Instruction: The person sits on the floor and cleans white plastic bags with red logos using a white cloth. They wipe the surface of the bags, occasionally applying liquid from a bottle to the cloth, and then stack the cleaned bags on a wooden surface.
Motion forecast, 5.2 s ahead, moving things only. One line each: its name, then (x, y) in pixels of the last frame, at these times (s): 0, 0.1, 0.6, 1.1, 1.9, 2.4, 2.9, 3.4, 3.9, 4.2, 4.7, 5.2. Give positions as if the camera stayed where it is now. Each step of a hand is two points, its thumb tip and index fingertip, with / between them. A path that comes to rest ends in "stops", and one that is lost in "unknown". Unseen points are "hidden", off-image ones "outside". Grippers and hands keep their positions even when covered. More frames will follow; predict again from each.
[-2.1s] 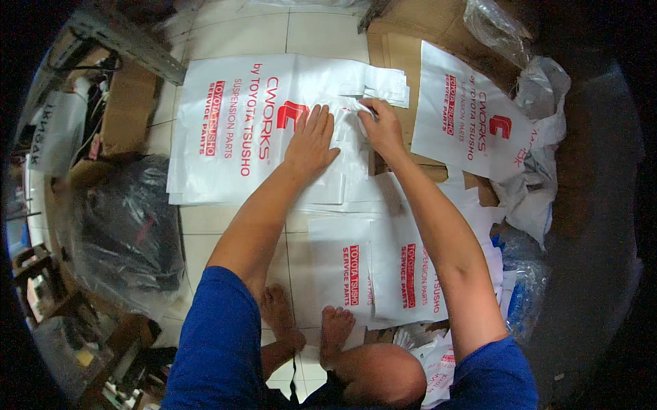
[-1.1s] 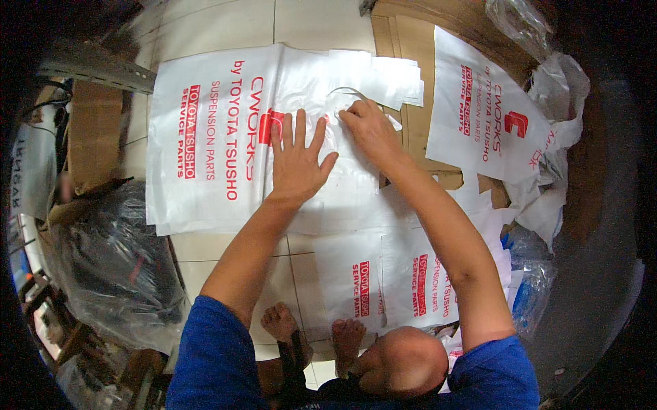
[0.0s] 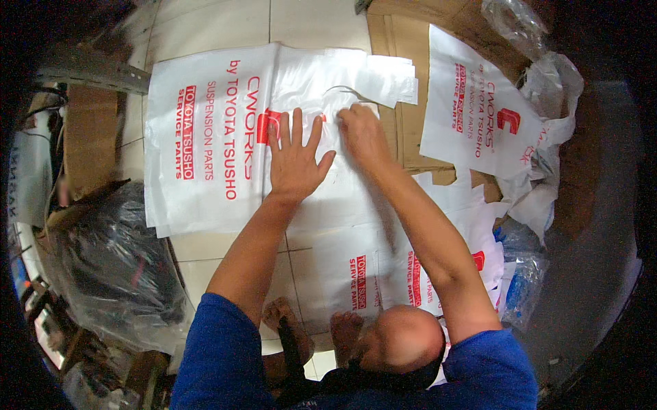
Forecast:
white wiping cloth: (342, 119) (359, 114) (344, 163) (341, 163) (333, 133) (453, 180) (476, 181) (495, 165) (519, 196) (431, 206) (274, 225) (273, 226)
white plastic bag with red logo: (483, 113) (483, 113) (483, 113) (483, 113) (483, 113) (483, 113) (477, 112) (483, 116) (497, 137) (408, 115) (260, 131) (258, 130)
left hand: (331, 152)/(318, 116) (331, 151)/(319, 116) (326, 148)/(318, 117) (323, 147)/(318, 116) (315, 147)/(314, 118) (346, 129)/(329, 104) (422, 133)/(415, 123) (419, 133)/(414, 119) (443, 112)/(448, 101) (281, 135)/(302, 109) (163, 171)/(162, 162) (164, 169)/(150, 157)
right hand: (349, 124)/(347, 119) (363, 122)/(360, 117) (347, 170)/(348, 169) (345, 175)/(343, 173) (340, 132)/(335, 125) (460, 170)/(459, 163) (491, 171)/(483, 165) (510, 160)/(506, 151) (537, 197)/(535, 189) (449, 192)/(446, 181) (279, 212)/(281, 207) (277, 214)/(280, 207)

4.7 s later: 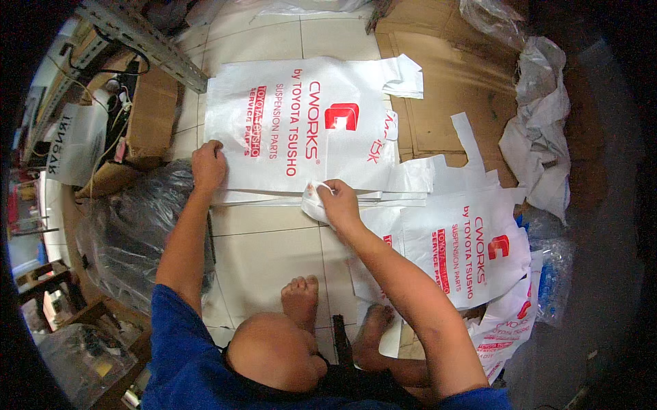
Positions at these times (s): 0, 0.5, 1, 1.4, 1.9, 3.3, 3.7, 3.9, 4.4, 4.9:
white wiping cloth: (315, 202) (314, 202) (331, 211) (365, 158) (369, 151) (377, 130) (383, 117) (381, 118) (384, 117) (391, 142)
left hand: (219, 152)/(219, 145) (220, 151)/(209, 141) (225, 151)/(219, 134) (355, 184)/(350, 153) (354, 191)/(348, 156) (366, 189)/(346, 151) (366, 189)/(346, 151) (366, 190)/(347, 152) (369, 183)/(356, 149) (384, 178)/(385, 158)
right hand: (321, 188)/(322, 188) (318, 189)/(321, 187) (336, 199)/(334, 197) (371, 161)/(370, 156) (370, 155)/(370, 155) (377, 141)/(377, 139) (383, 122)/(384, 123) (380, 123)/(383, 122) (381, 116)/(390, 116) (397, 124)/(398, 129)

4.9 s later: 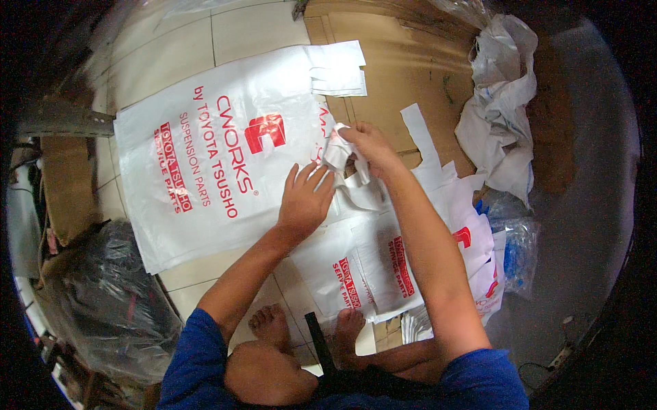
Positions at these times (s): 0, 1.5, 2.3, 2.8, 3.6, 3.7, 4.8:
white wiping cloth: (337, 150) (346, 179) (190, 285) (189, 376) outside outside (182, 372)
left hand: (333, 197)/(331, 173) (292, 264)/(289, 249) outside outside outside outside outside
right hand: (343, 128)/(343, 132) (336, 161)/(334, 148) (181, 292)/(176, 278) (180, 382)/(167, 366) outside outside/(153, 408) (163, 370)/(156, 360)

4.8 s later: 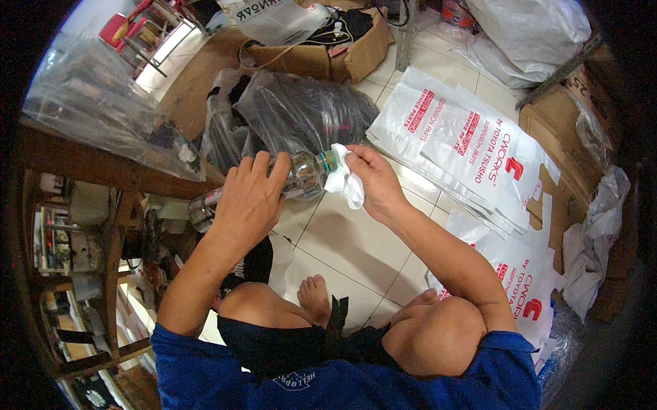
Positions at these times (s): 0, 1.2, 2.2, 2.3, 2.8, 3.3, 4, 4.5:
white wiping cloth: (345, 177) (407, 188) (534, 221) (535, 218) (537, 213) (528, 198) (529, 191) (528, 186)
clear plastic bottle with teal neck: (265, 188) (152, 259) hidden hidden hidden hidden hidden hidden
left hand: (274, 199)/(283, 158) (166, 247)/(144, 252) (308, 183)/(312, 168) (415, 194)/(430, 183) (514, 219)/(519, 197) (517, 221)/(522, 199) unknown
right hand: (347, 155)/(339, 151) (411, 174)/(403, 167) (535, 220)/(537, 214) (539, 217)/(542, 210) (540, 211)/(542, 206) (528, 203)/(529, 197) (528, 196)/(528, 193) (532, 186)/(533, 183)

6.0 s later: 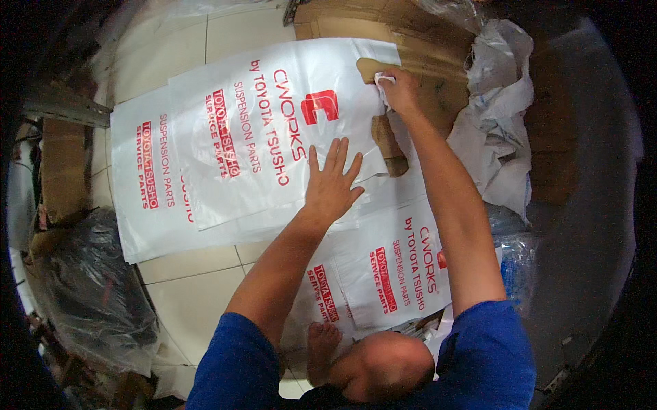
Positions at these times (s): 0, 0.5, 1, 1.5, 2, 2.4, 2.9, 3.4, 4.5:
white wiping cloth: (383, 86) (350, 147) (370, 86) (369, 87) (383, 96) (372, 108) (371, 92) (364, 139) (375, 108)
right hand: (380, 80)/(385, 75) (357, 154)/(350, 143) (373, 89)/(371, 82) (368, 89)/(369, 84) (380, 96)/(380, 93) (370, 114)/(371, 109) (369, 93)/(372, 89) (364, 135)/(366, 130) (372, 107)/(376, 103)

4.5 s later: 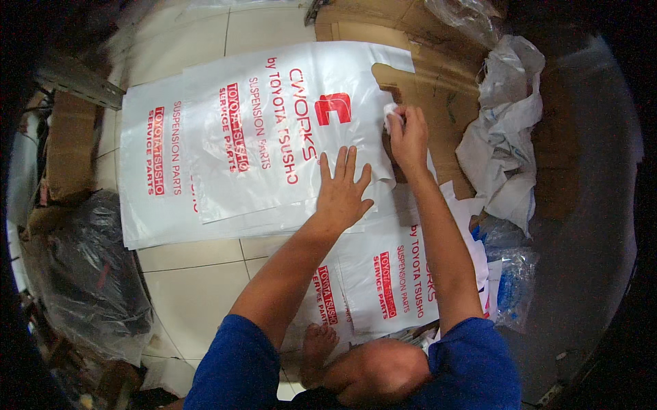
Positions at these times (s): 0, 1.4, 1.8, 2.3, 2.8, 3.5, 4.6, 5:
white wiping cloth: (392, 116) (445, 105) (445, 105) (445, 105) (445, 105) (445, 105) (438, 96) (421, 106)
white plastic bag with red logo: (291, 120) (291, 120) (297, 120) (255, 136) (230, 139) (231, 142) (221, 147) (221, 147)
left hand: (371, 201)/(367, 166) (219, 157)/(191, 138) (210, 163)/(197, 153) (166, 166)/(163, 151) (143, 171)/(140, 169) (156, 171)/(141, 159) (286, 232)/(293, 199) (285, 227)/(289, 193)
right hand: (389, 115)/(394, 112) (402, 112)/(403, 100) (361, 150)/(360, 142) (361, 191)/(359, 184) (354, 178)/(358, 164) (320, 168)/(335, 151) (429, 102)/(441, 88) (432, 103)/(425, 91)

